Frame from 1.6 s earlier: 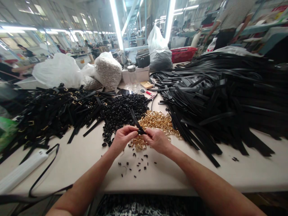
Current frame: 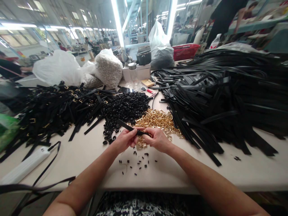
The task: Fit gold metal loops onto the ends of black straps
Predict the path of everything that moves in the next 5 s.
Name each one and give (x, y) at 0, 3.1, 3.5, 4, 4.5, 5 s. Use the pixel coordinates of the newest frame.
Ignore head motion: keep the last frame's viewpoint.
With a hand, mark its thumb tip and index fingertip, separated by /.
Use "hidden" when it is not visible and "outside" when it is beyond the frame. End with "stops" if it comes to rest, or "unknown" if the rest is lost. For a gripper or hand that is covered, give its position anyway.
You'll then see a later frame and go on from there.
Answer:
black strap: hidden hidden hidden hidden (200, 140) (163, 160)
right hand: (144, 136)/(143, 140) (171, 111)/(171, 111) (192, 108)/(189, 109) (193, 143)/(191, 142) (212, 148)/(207, 145) (177, 171)/(175, 174)

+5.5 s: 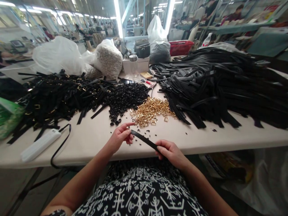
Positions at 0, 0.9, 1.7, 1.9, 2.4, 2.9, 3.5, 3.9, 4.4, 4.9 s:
black strap: (147, 141) (150, 147) (152, 147) (152, 146) (149, 144) (146, 140) (152, 140) (155, 139) (147, 134) (147, 145)
small black keeper loop: hidden hidden hidden hidden hidden hidden (121, 119) (128, 121) (140, 131) (142, 143)
left hand: (132, 130)/(134, 124) (141, 140)/(140, 147) (148, 148)/(151, 146) (148, 151)/(149, 152) (143, 142)/(142, 147) (133, 137)/(133, 141) (120, 120)/(123, 121) (129, 122)/(127, 124) (141, 129)/(138, 131) (143, 143)/(141, 141)
right hand: (157, 147)/(155, 150) (148, 150)/(147, 144) (152, 148)/(150, 150) (154, 147)/(153, 149) (150, 147)/(147, 141) (147, 142)/(146, 144) (150, 140)/(150, 143) (152, 139)/(151, 141) (149, 135)/(147, 136) (149, 146)/(151, 150)

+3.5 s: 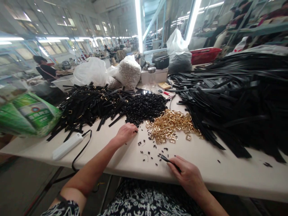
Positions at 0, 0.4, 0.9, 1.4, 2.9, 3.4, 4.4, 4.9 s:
black strap: (171, 163) (176, 163) (166, 155) (165, 169) (167, 168) (171, 164) (175, 157) (170, 157)
gold metal buckle: hidden hidden hidden hidden hidden hidden (155, 134) (153, 145)
small black keeper loop: (136, 131) (144, 135) (158, 150) (159, 166) (164, 165) (166, 161) hidden hidden
left hand: (135, 133)/(138, 133) (145, 136)/(142, 138) (159, 148)/(155, 150) (161, 166)/(158, 163) (163, 169)/(160, 163) (163, 157)/(161, 153) (157, 136)/(155, 134) (152, 147)/(151, 146)
right hand: (169, 163)/(169, 166) (172, 162)/(171, 165) (169, 158)/(166, 158) (169, 172)/(171, 178) (163, 168)/(162, 164) (169, 166)/(168, 168) (173, 159)/(174, 165) (171, 158)/(172, 167)

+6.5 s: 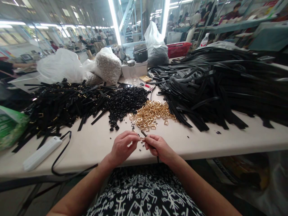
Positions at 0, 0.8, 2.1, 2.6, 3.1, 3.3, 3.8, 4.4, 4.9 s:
black strap: (147, 137) (149, 134) (144, 140) (143, 138) (142, 138) (140, 135) (142, 138) (140, 151) (138, 143)
left hand: (136, 140)/(140, 141) (143, 140)/(140, 138) (144, 139)/(142, 137) (144, 140)/(143, 138) (138, 134)/(137, 133) (142, 137)/(140, 135) (143, 139)/(142, 137) (142, 149)/(143, 141) (137, 142)/(139, 142)
right hand: (145, 137)/(145, 143) (147, 136)/(147, 140) (143, 144)/(143, 148) (144, 141)/(144, 148) (147, 143)/(149, 149) (146, 142)/(147, 149) (145, 141)/(145, 145) (142, 148)/(144, 155) (143, 138)/(148, 141)

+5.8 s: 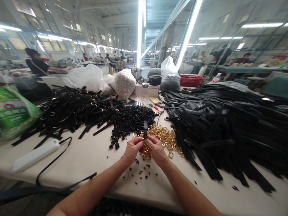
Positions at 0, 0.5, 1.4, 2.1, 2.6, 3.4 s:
black strap: (145, 131) (150, 124) (145, 126) (142, 128) (140, 129) (140, 129)
gold metal buckle: (145, 137) (152, 134) (148, 136) (145, 139) (143, 140) (142, 140)
small black keeper loop: hidden hidden (118, 144) (139, 136) (141, 136) (142, 140)
left hand: (146, 141)/(147, 143) (114, 130)/(112, 131) (117, 147)/(117, 147) (140, 135)/(140, 134) (140, 136)/(139, 135) (143, 141)/(143, 141)
right hand: (145, 139)/(142, 137) (152, 135)/(150, 136) (147, 137)/(147, 140) (145, 140)/(144, 142) (144, 141)/(143, 143) (142, 143)/(140, 143)

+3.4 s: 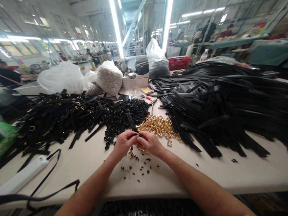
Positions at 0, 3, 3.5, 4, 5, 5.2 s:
black strap: (133, 125) hidden (131, 133) (73, 109) hidden hidden

